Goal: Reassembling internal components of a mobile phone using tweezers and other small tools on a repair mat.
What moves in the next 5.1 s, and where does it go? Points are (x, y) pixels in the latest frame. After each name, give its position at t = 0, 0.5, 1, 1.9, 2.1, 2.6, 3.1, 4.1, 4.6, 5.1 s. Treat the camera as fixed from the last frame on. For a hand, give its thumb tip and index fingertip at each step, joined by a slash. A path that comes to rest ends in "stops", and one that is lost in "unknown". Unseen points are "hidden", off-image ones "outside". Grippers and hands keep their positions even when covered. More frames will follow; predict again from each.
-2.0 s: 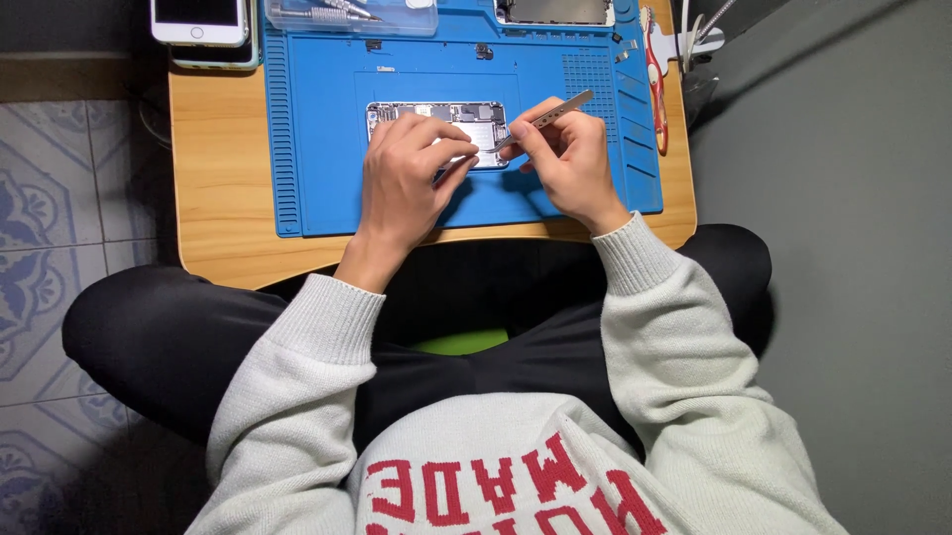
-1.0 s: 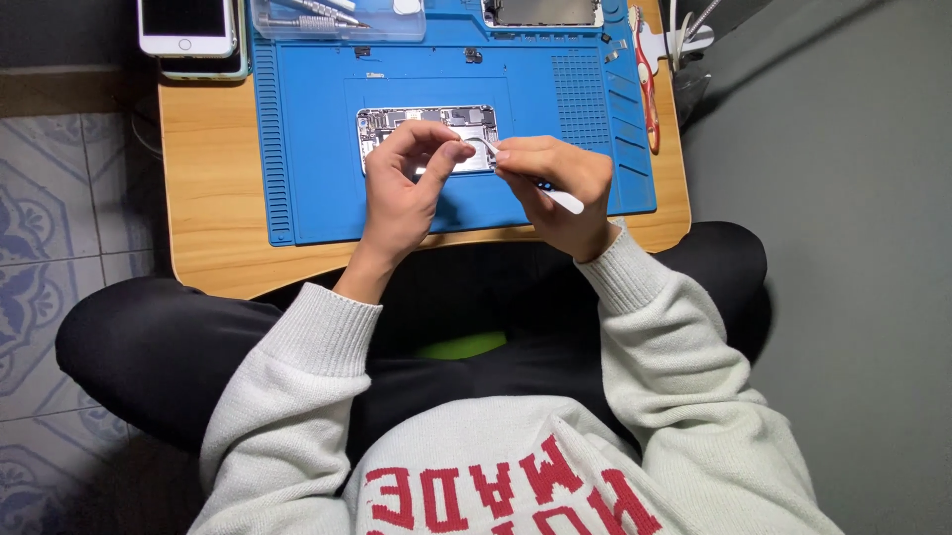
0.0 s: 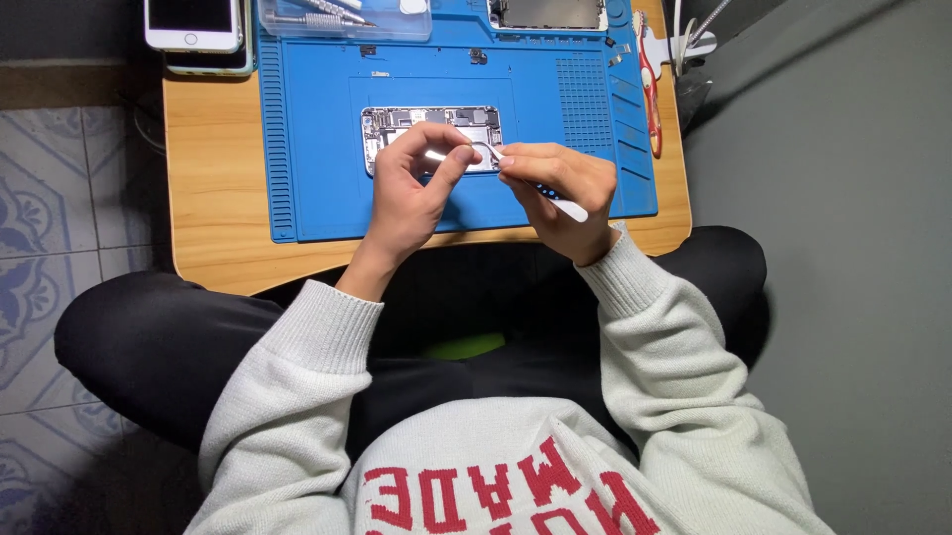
curved metal tweezers: (537, 186) (538, 183) (533, 186) (495, 96) (488, 92) stops
left hand: (473, 145)/(471, 142) (471, 145)/(475, 139) (471, 149)/(473, 143) (452, 145)/(443, 123) stops
right hand: (501, 168)/(490, 168) (501, 164)/(497, 169) (499, 169)/(493, 171) (474, 94)/(475, 110) (466, 93)/(471, 107) stops

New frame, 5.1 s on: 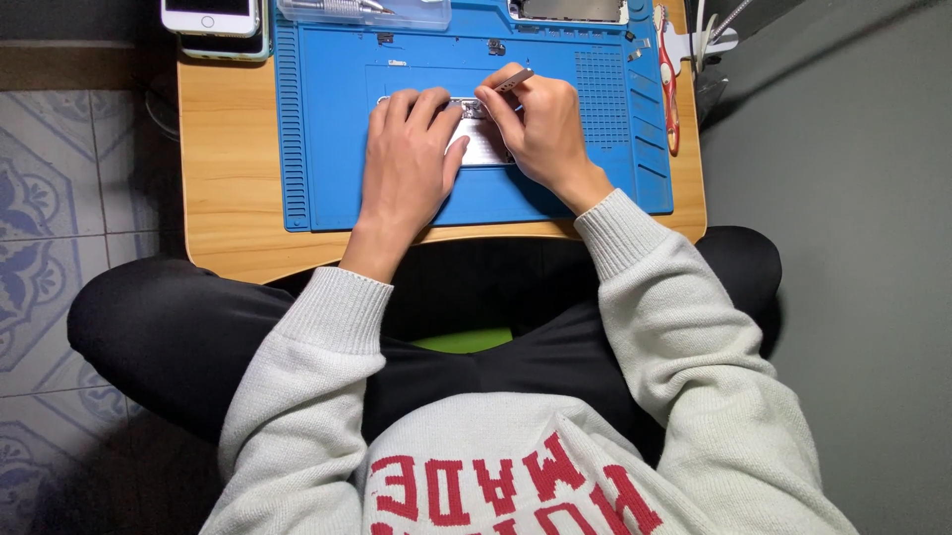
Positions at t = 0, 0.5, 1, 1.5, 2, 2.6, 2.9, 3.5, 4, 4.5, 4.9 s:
curved metal tweezers: (503, 88) (525, 78) (671, 65) (621, 66) (617, 75) (613, 87) stops
blue-handled screwdriver: outside outside outside outside outside outside outside (551, 43) (513, 65) (499, 65) (490, 72)
left hand: (464, 139)/(459, 112) (465, 138)/(456, 117) (489, 166)/(458, 114) (489, 167)/(461, 116) (489, 166)/(462, 114) (481, 172)/(455, 124) (486, 167)/(456, 121) (489, 173)/(459, 115) stops
right hand: (480, 89)/(482, 97) (497, 75)/(498, 81) (657, 44)/(646, 30) (619, 76)/(625, 58) (613, 39)/(609, 32) outside outside (565, 47)/(570, 39) (512, 60)/(517, 39) (493, 78)/(497, 38) (473, 88)/(499, 48)

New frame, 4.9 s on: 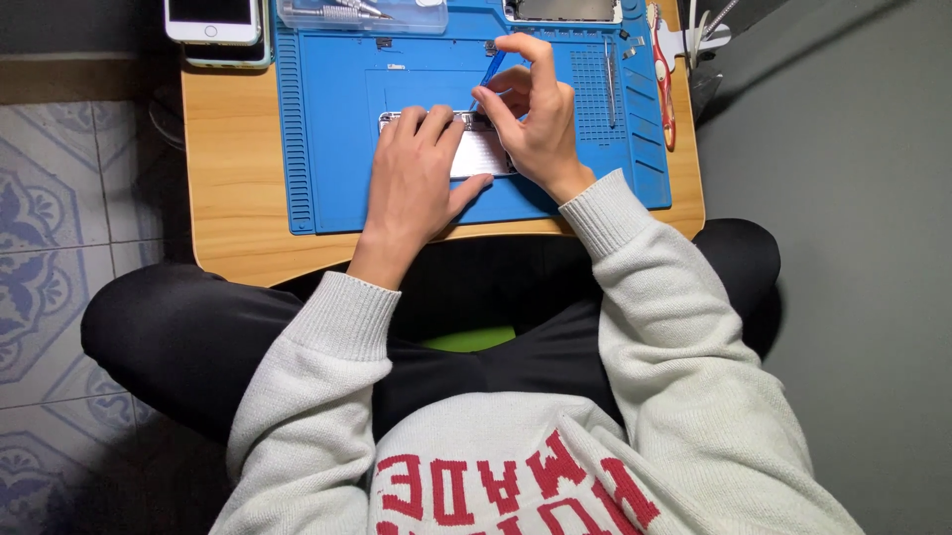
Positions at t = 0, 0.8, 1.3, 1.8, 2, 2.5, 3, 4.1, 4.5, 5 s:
left hand: (488, 178)/(458, 128) (489, 175)/(459, 121) (475, 140)/(460, 131) (470, 132)/(460, 130) (467, 130)/(460, 129) (463, 131)/(459, 130) (468, 130)/(460, 130) (466, 131)/(459, 132) stops

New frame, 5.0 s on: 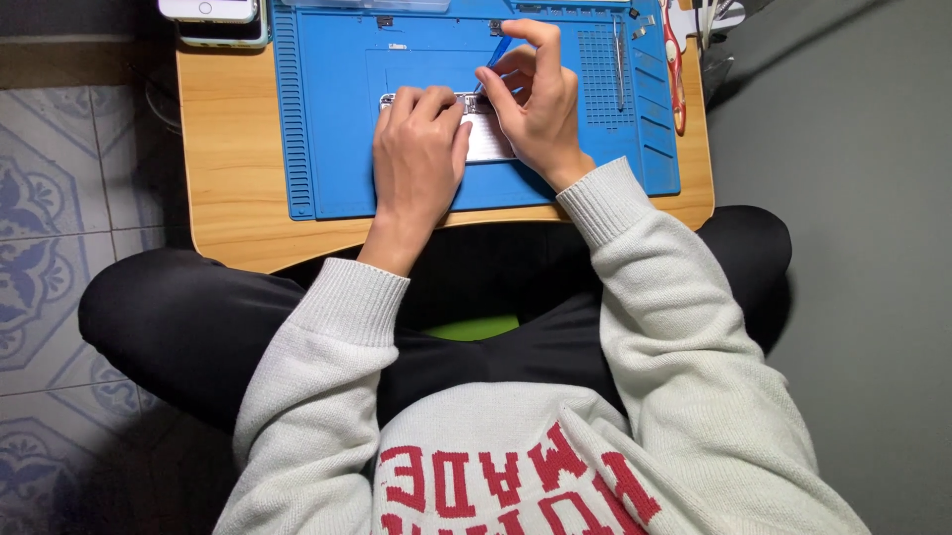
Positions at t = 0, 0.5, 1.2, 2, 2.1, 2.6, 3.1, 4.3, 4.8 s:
blue-handled screwdriver: (495, 58) (485, 65) (480, 65) (475, 69) (472, 66) (472, 69) (462, 73) (478, 78) (482, 66)
right hand: (478, 69)/(505, 34) (471, 78)/(494, 43) (470, 79)/(487, 44) (467, 61)/(471, 51) (472, 60)/(470, 51) (471, 58)/(469, 51) (462, 71)/(457, 59) (471, 70)/(475, 62) (475, 65)/(482, 43)

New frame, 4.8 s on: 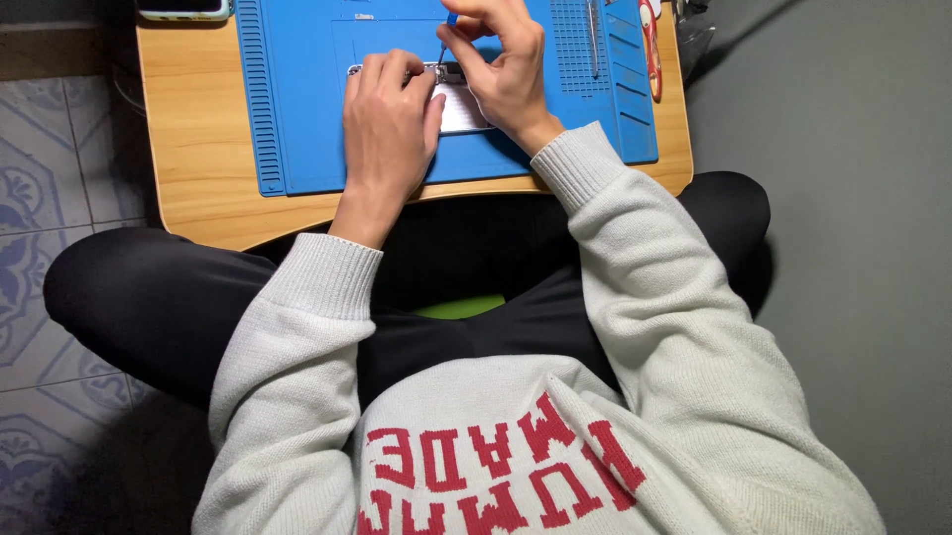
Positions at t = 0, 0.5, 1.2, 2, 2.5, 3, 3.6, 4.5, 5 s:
left hand: (439, 95)/(430, 89) (436, 95)/(433, 83) (416, 82)/(410, 74) (421, 84)/(414, 74) (416, 81)/(422, 65) (414, 82)/(419, 89) (420, 77)/(426, 65) stops
right hand: (442, 30)/(446, 4) (431, 45)/(432, 23) (437, 37)/(442, 23) (433, 37)/(430, 11) outside unknown

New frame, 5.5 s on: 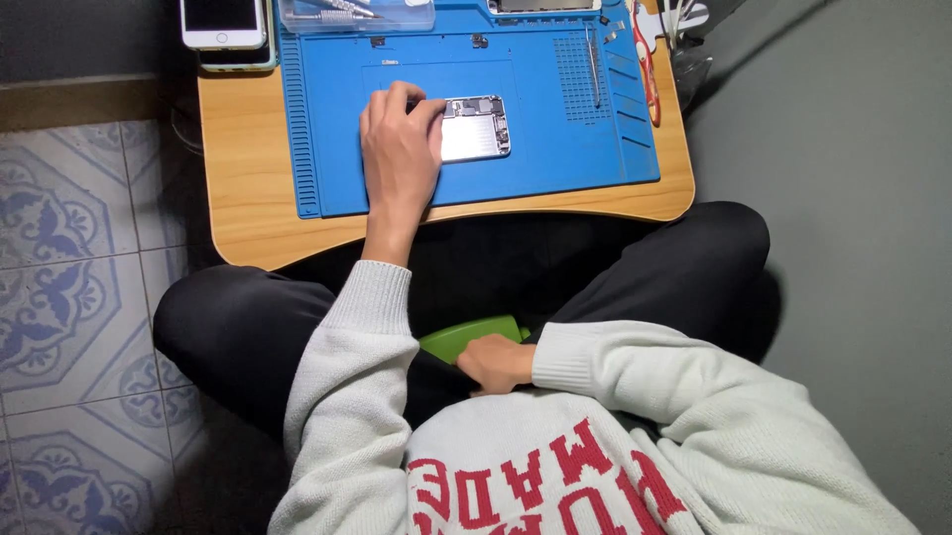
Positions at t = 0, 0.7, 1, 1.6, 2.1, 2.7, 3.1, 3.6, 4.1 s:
curved metal tweezers: (593, 68) (593, 68) (593, 68) (593, 68) (593, 68) (581, 58) (571, 51) (559, 41) (594, 84)
left hand: (438, 116)/(440, 104) (440, 112)/(441, 104) (440, 116)/(440, 105) (439, 116)/(441, 104) (440, 116)/(442, 109) (452, 136)/(448, 129) (438, 122)/(431, 97) (427, 122)/(427, 104) (427, 122)/(428, 106)
right hand: (472, 392)/(476, 378) (466, 395)/(469, 380) (472, 386)/(470, 376) (471, 383)/(466, 373) (474, 386)/(459, 350) (588, 52)/(592, 47) (599, 62)/(596, 53) (564, 40)/(547, 18) (573, 71)/(572, 83)

